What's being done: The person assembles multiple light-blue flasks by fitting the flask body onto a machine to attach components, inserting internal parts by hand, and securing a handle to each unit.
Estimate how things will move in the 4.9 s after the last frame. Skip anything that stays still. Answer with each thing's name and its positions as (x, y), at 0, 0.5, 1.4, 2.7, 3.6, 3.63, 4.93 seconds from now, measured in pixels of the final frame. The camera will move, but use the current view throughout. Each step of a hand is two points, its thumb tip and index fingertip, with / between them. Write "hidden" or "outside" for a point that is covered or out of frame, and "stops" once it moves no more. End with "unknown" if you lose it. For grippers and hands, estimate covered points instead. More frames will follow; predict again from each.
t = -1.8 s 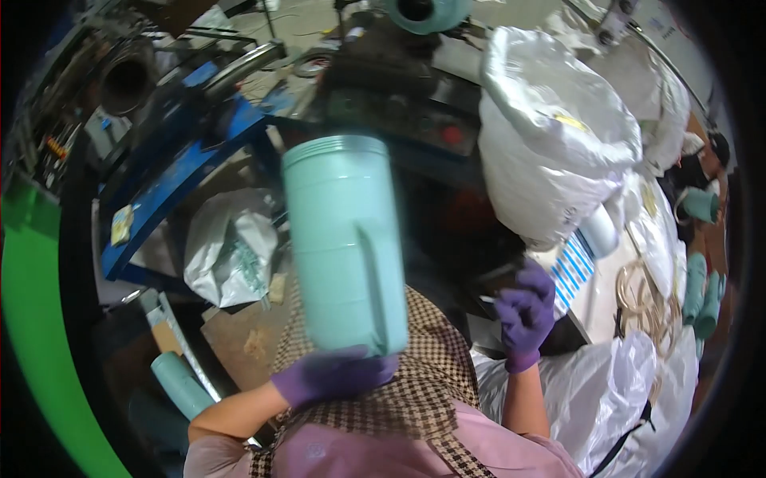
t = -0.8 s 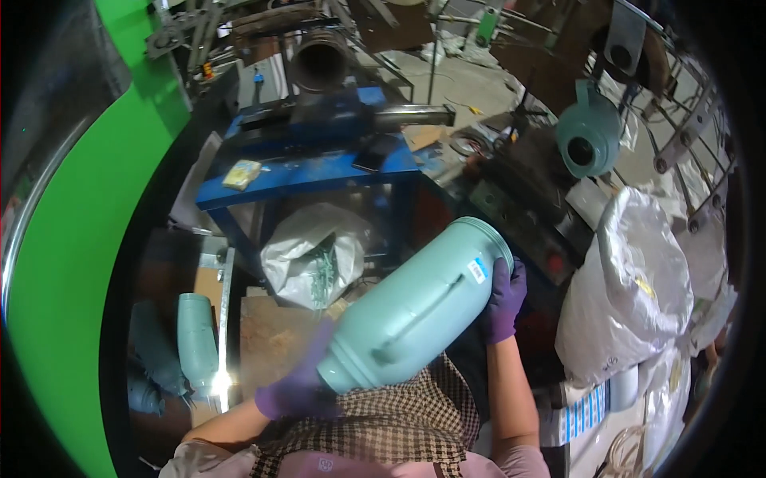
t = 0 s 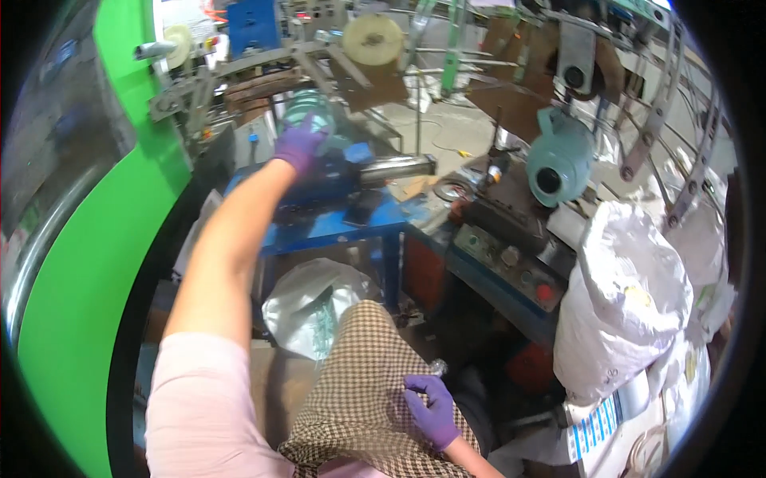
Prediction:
light-blue flask body: (308, 114) (295, 151) (295, 151) (295, 151) (295, 151) (295, 151) (379, 238)
light-blue flask body: (559, 161) (559, 161) (421, 346) (410, 367) (438, 374) (438, 377) hidden
beige arched handle: hidden hidden hidden (453, 233) (462, 223) (471, 227) hidden
left hand: (311, 160)/(323, 128) (508, 247)/(516, 198) (397, 240)/(399, 231) (365, 242)/(418, 275) (437, 304)/(442, 266) (438, 309)/(442, 269) (273, 292)/(282, 275)
right hand: (405, 393)/(407, 383) (452, 409)/(455, 393) (661, 439)/(664, 437) (498, 265)/(475, 259) (530, 299)/(499, 270) (526, 301)/(492, 275) (563, 382)/(566, 367)

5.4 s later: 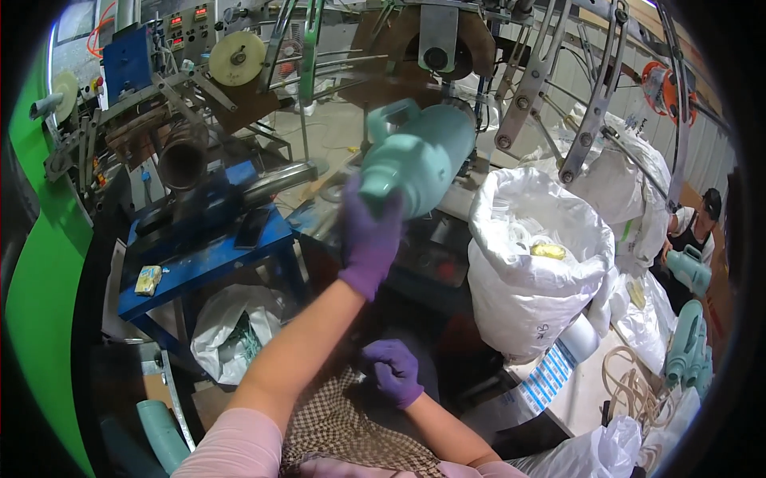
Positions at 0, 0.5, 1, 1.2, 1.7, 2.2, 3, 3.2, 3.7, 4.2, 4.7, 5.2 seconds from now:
light-blue flask body: (419, 158) (435, 130) (428, 148) stops
light-blue flask body: (163, 435) (163, 435) (163, 435) (174, 452) (141, 407) (213, 396) (264, 387) (254, 381) (268, 387) (261, 388) (239, 372) (260, 357)
yellow-handled knife: (546, 251) (546, 251) (546, 251) (546, 251) (546, 251) (546, 251) (546, 251) (546, 251) (546, 251) (553, 221) (346, 407) (325, 413)
left hand: (402, 194)/(369, 178) (450, 162)/(416, 144) (234, 410)/(239, 402) outside (141, 439)/(139, 442) (270, 426)/(259, 404) (303, 430)/(295, 384) (309, 425)/(304, 398) (288, 411)/(267, 383) (284, 410)/(261, 385) (323, 412)/(309, 387) (290, 382)/(275, 359)
right hand: (377, 361)/(368, 354) (341, 369)/(341, 366) (389, 357)/(381, 352) (396, 351)/(388, 344) (368, 369)/(366, 366) (299, 430)/(288, 415) (298, 423)/(295, 419) (308, 425)/(304, 424) (549, 240)/(543, 231) (556, 227)/(555, 207) (352, 408)/(353, 402) (336, 420)/(317, 406)

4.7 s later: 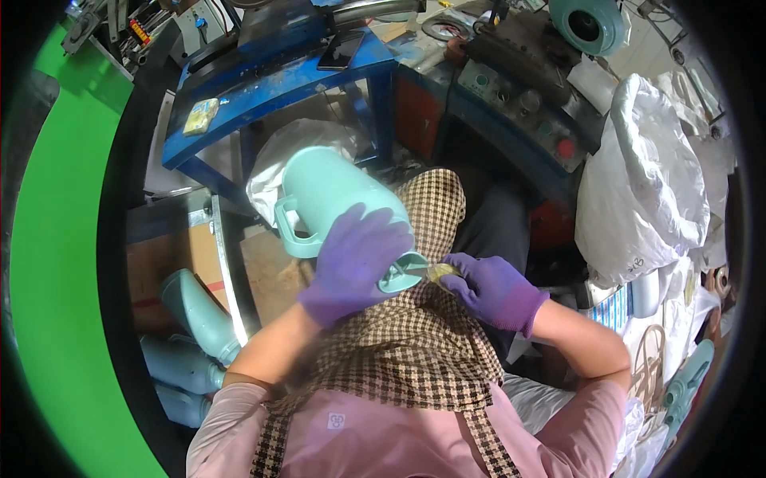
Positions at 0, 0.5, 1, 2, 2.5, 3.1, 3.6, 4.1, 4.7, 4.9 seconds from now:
light-blue flask body: (341, 209) (362, 190) (323, 178) (334, 225) (313, 221) (305, 210) (436, 203) (483, 212) stops
yellow-handled knife: (438, 274) (413, 277) (674, 151) (667, 190) stops
left hand: (409, 275)/(406, 240) (373, 228)/(362, 196) (314, 215)/(286, 179) (358, 257)/(332, 212) (368, 257)/(349, 204) (399, 249)/(399, 215) (423, 266)/(425, 226) (421, 332)/(441, 326) (423, 320)/(440, 311) (420, 320)/(438, 311)
right hand: (448, 277)/(446, 269) (428, 290)/(405, 266) (660, 172)/(662, 156) (677, 155)/(679, 137) (413, 251)/(410, 233) (388, 271)/(379, 252) (435, 299)/(426, 272) (579, 339)/(600, 333) (628, 285)/(652, 261) (634, 278)/(659, 260)

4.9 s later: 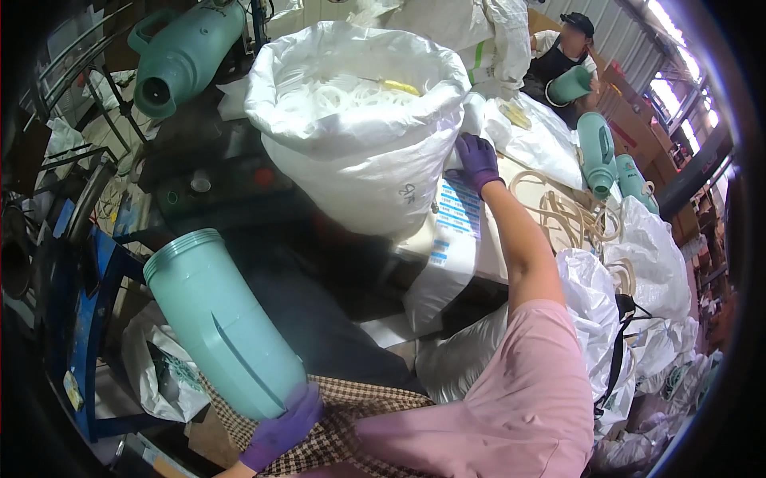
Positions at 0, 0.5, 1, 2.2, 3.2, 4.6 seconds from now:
light-blue flask body: (188, 57) (188, 57) (188, 57) (188, 57) (188, 57) (252, 359)
light-blue flask body: (227, 326) (226, 329) (213, 335) (105, 441) hidden hidden
left hand: (305, 411)/(309, 393) (308, 414)/(312, 398) (317, 410)/(316, 396) (194, 469)/(162, 448) (67, 260)/(50, 214) (175, 269)/(156, 260)
right hand: (451, 173)/(456, 135) (437, 246)/(447, 231) (414, 257)/(420, 248) (155, 263)/(154, 235) (181, 295)/(176, 287) (552, 128)/(558, 114)

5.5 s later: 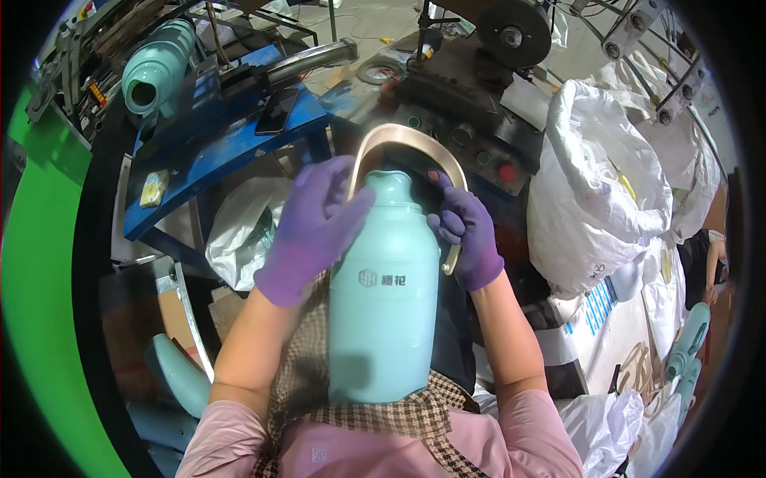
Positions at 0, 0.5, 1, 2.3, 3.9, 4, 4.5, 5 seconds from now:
light-blue flask body: (383, 293) (388, 292) (397, 298) (684, 309) hidden hidden hidden hidden
light-blue flask body: (159, 67) (159, 67) (159, 67) (171, 118) (498, 33) stops
beige arched handle: (405, 134) (384, 132) (465, 153) hidden hidden hidden hidden hidden
left hand: (368, 193)/(356, 164) (327, 198)/(343, 192) (381, 230)/(398, 213) (166, 221)/(131, 183) (266, 307)/(265, 313) (270, 291)/(269, 297) (246, 281)/(250, 287) (213, 256)/(212, 262)
right hand: (448, 191)/(431, 173) (437, 177)/(425, 178) (452, 225)/(450, 191) (658, 297)/(664, 289) (315, 240)/(303, 225) (302, 249)/(293, 234) (298, 231)/(304, 220) (287, 183)/(281, 183)

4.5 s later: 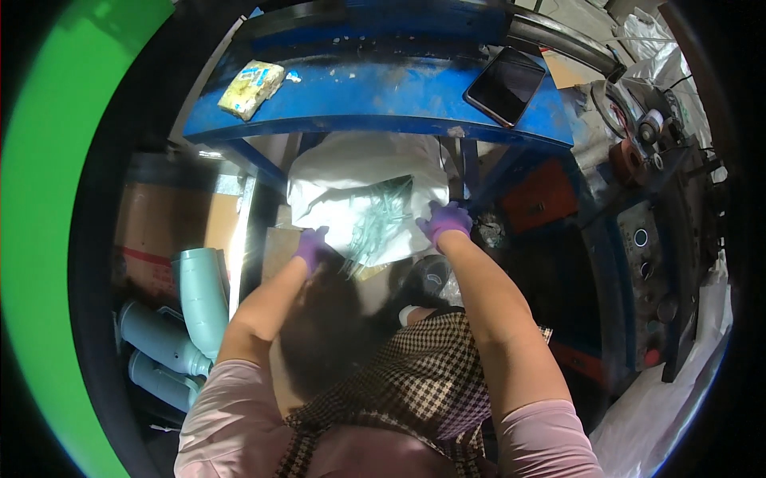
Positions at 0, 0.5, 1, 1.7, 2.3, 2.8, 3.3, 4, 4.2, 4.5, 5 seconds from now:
light-blue flask body: (203, 301) (203, 301) (203, 301) (208, 297) (182, 272) (297, 477) (318, 462) (381, 406) (354, 273) (358, 296) (379, 450)
left hand: (325, 225)/(325, 231) (300, 194)/(296, 198) (358, 207)/(360, 191) (222, 338)/(227, 347) (201, 308)/(191, 305) (375, 444)/(353, 426) (392, 430)/(396, 409) (388, 364)/(390, 346) (353, 271)/(327, 222) (347, 296)/(314, 251) (401, 404)/(391, 384)
right hand: (420, 219)/(433, 208) (447, 167)/(438, 161) (439, 177)/(436, 159) (410, 205)/(397, 167) (414, 448)/(400, 434) (390, 439)/(386, 409) (365, 441)/(371, 429) (370, 445)/(382, 426) outside unknown

